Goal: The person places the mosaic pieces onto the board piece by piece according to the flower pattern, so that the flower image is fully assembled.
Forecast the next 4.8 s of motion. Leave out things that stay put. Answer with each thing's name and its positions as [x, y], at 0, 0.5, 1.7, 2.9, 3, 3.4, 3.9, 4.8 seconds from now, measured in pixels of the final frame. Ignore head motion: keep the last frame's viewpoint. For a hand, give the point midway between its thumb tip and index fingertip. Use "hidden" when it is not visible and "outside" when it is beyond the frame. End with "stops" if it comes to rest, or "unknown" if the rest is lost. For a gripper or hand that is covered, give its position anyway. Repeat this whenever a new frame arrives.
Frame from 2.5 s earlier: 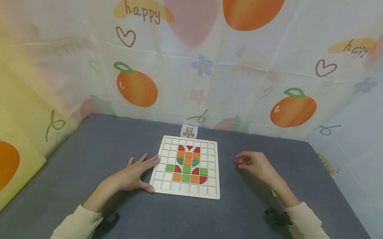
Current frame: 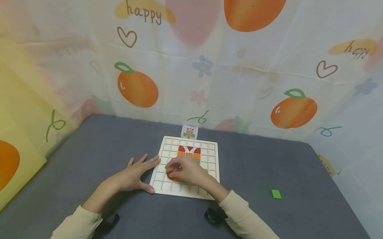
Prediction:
right hand: [165, 171] [163, 172] [176, 170] [245, 173] [248, 174] [261, 183] [265, 187] [261, 187]

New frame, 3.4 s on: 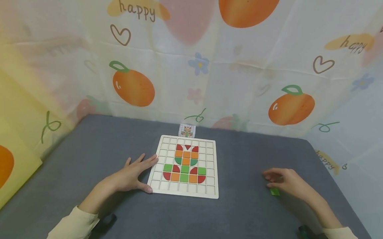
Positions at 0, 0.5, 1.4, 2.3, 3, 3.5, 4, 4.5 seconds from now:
green square mosaic piece: [275, 191] [274, 190] [267, 189] [234, 182] [221, 180] [203, 180] [185, 184] [182, 186]
right hand: [259, 181] [264, 185] [259, 184] [227, 178] [213, 176] [194, 175] [178, 181] [176, 183]

